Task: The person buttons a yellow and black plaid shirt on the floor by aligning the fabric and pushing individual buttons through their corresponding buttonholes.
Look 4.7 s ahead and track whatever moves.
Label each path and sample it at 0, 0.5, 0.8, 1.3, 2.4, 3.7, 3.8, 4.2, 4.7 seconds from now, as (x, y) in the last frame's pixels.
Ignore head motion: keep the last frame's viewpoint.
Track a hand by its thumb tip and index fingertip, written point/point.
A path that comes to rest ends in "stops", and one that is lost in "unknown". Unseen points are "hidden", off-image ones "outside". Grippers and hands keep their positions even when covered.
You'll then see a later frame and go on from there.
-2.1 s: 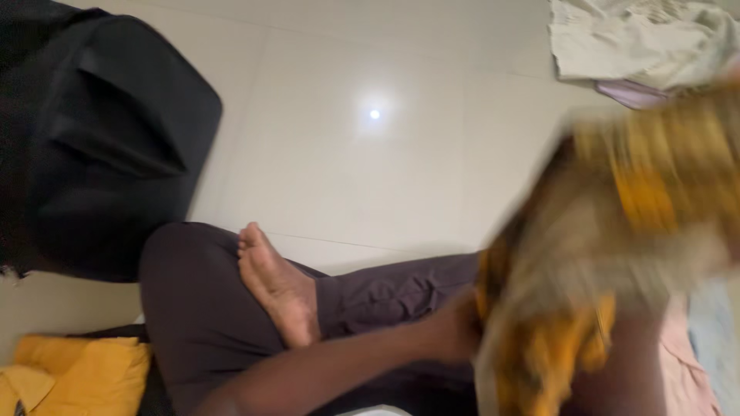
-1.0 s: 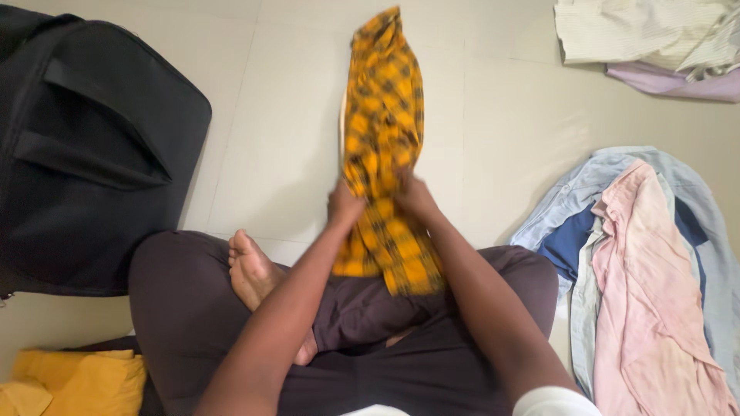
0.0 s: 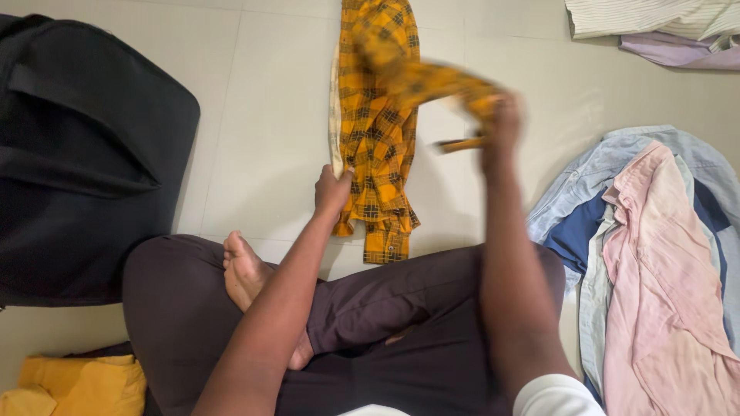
yellow and black plaid shirt: (377, 116) (379, 110) (380, 107) (388, 100) (392, 101) (387, 131) (384, 132) (379, 124) (379, 118)
left hand: (351, 170)/(342, 173) (352, 172)/(349, 173) (358, 169)/(365, 175) (365, 161)/(381, 169) (384, 177)/(377, 164) (333, 127)/(325, 102) (332, 124)/(323, 101) (292, 104)/(282, 90) (319, 98)/(309, 72)
right hand: (495, 107)/(490, 107) (427, 157)/(434, 157) (367, 178)/(390, 169) (408, 146)/(396, 146) (406, 130)/(402, 128) (421, 145)/(431, 128) (428, 147)/(434, 139) (506, 117)/(513, 103) (452, 99)/(462, 79)

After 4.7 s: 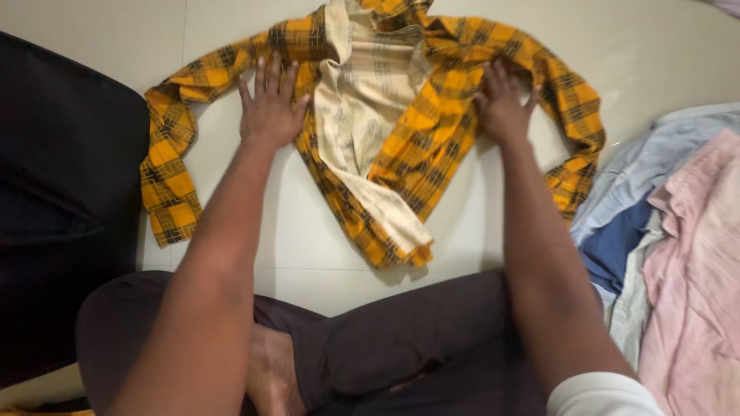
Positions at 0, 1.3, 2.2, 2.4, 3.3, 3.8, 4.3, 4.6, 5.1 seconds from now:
yellow and black plaid shirt: (382, 116) (401, 128) (394, 137) (395, 152) (395, 142) (399, 142) (397, 140) (392, 129) (393, 101)
left hand: (308, 95)/(294, 60) (284, 143)/(289, 153) (297, 194)/(291, 194) (303, 197)/(282, 180) (334, 228)/(309, 182) (314, 200)/(295, 185) (345, 187)/(336, 167) (332, 162)/(313, 131) (329, 112)/(312, 80)
right hand: (473, 90)/(486, 63) (493, 165)/(504, 162) (410, 196)/(423, 162) (406, 199)/(421, 188) (415, 230)/(420, 228) (439, 213)/(431, 204) (409, 199)/(412, 200) (422, 150)/(439, 120) (423, 106)/(442, 75)

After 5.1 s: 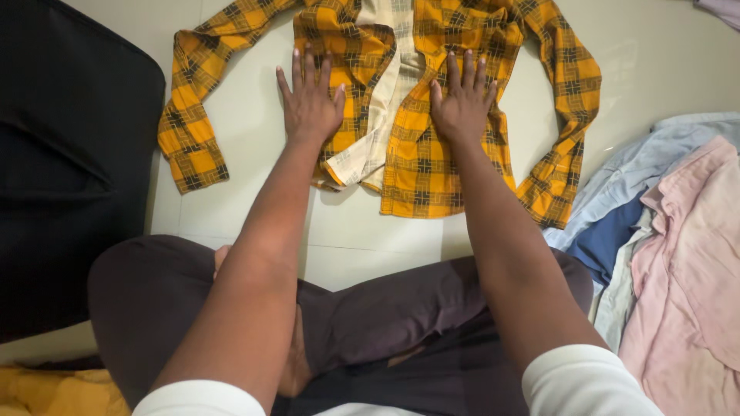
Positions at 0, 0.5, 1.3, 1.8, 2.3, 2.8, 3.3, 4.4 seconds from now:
yellow and black plaid shirt: (405, 81) (403, 100) (405, 113) (403, 119) (398, 119) (402, 122) (397, 129) (417, 124)
left hand: (342, 88)/(326, 55) (321, 153)/(293, 140) (302, 178)/(282, 161) (366, 197)/(337, 180) (386, 209)/(389, 190) (358, 229)/(331, 171) (345, 194)/(325, 179) outside
right hand: (434, 88)/(454, 58) (491, 142)/(504, 139) (503, 169)/(524, 165) (389, 202)/(397, 188) (408, 210)/(408, 183) (424, 187)/(435, 170) (409, 183)/(421, 179) (414, 172)/(428, 172)

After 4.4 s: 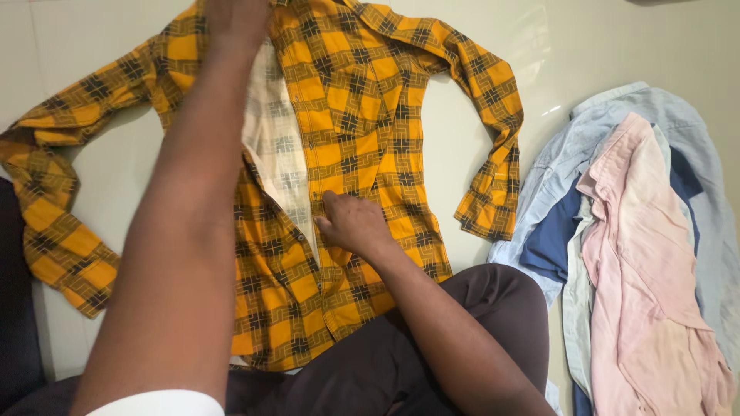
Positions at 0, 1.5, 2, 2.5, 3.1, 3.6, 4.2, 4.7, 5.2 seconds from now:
yellow and black plaid shirt: (312, 162) (304, 145) (286, 162) (282, 171) (285, 169) (273, 132) (287, 130) (282, 120) (279, 137)
left hand: outside (428, 6)/(431, 6) (178, 83)/(171, 67) (159, 144)/(132, 108) (153, 140)/(120, 109) (134, 87)/(91, 54) (148, 105)/(96, 73) (198, 238)/(171, 231) (181, 263)/(148, 245)
right hand: (317, 221)/(334, 216) (323, 230)/(328, 216) (349, 165)/(349, 161) (398, 137)/(413, 108) (400, 124)/(408, 99) (356, 80)/(372, 49) (399, 79)/(398, 47) (406, 175)/(418, 172) (413, 190)/(426, 177)

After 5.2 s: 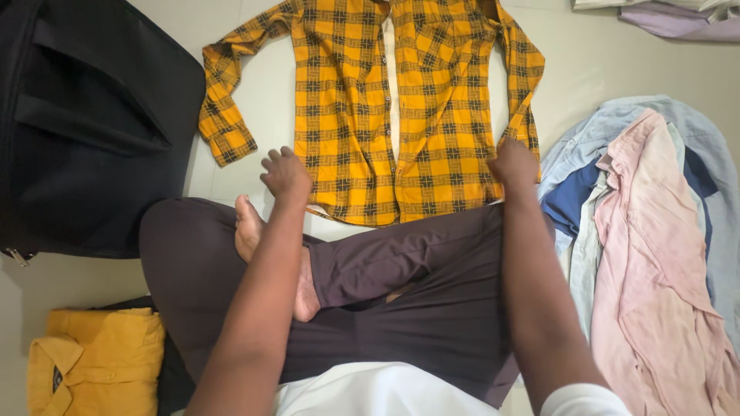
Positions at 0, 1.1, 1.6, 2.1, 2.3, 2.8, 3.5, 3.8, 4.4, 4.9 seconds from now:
yellow and black plaid shirt: (394, 92) (394, 98) (391, 105) (393, 101) (394, 101) (397, 101) (399, 102) (404, 102) (404, 104) (400, 99)
left hand: (302, 171)/(286, 152) (312, 208)/(314, 207) (359, 201)/(355, 199) (371, 198)/(366, 196) (377, 163)/(374, 163) (391, 119)/(387, 106) (394, 36)/(391, 29) (395, 4)/(391, 5) outside (403, 29)/(386, 19)
right hand: (486, 160)/(499, 152) (407, 204)/(405, 197) (392, 176)/(412, 173) (395, 171)/(403, 181) (396, 159)/(409, 159) (407, 167)/(416, 152) (406, 161)/(414, 152) (415, 158)/(418, 150) (416, 156)/(420, 149) (414, 149)/(421, 143)

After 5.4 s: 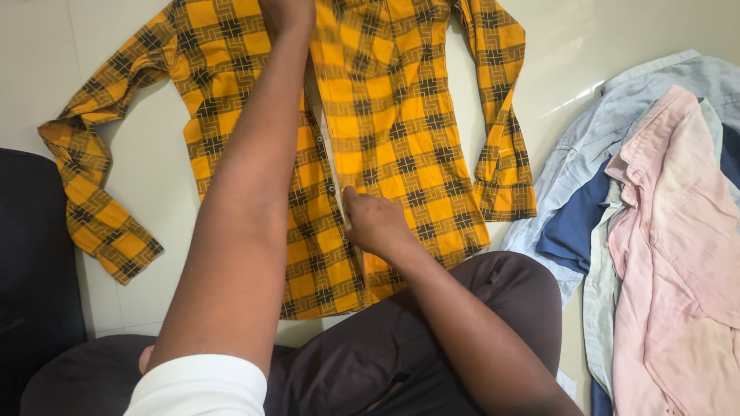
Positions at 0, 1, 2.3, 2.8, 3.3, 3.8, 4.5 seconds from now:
yellow and black plaid shirt: (326, 129) (304, 143) (312, 142) (309, 141) (317, 144) (303, 146) (304, 137)
left hand: outside (256, 196)/(231, 158) (281, 107)/(278, 93) (295, 95)/(292, 95) (293, 103)/(289, 100) (255, 173)/(225, 140) (256, 163)/(226, 127)
right hand: (353, 225)/(353, 205) (354, 202)/(373, 189) (322, 224)/(339, 200) (341, 209)/(351, 205) (338, 215)/(348, 211) (368, 156)/(384, 128) (385, 144)/(393, 128)

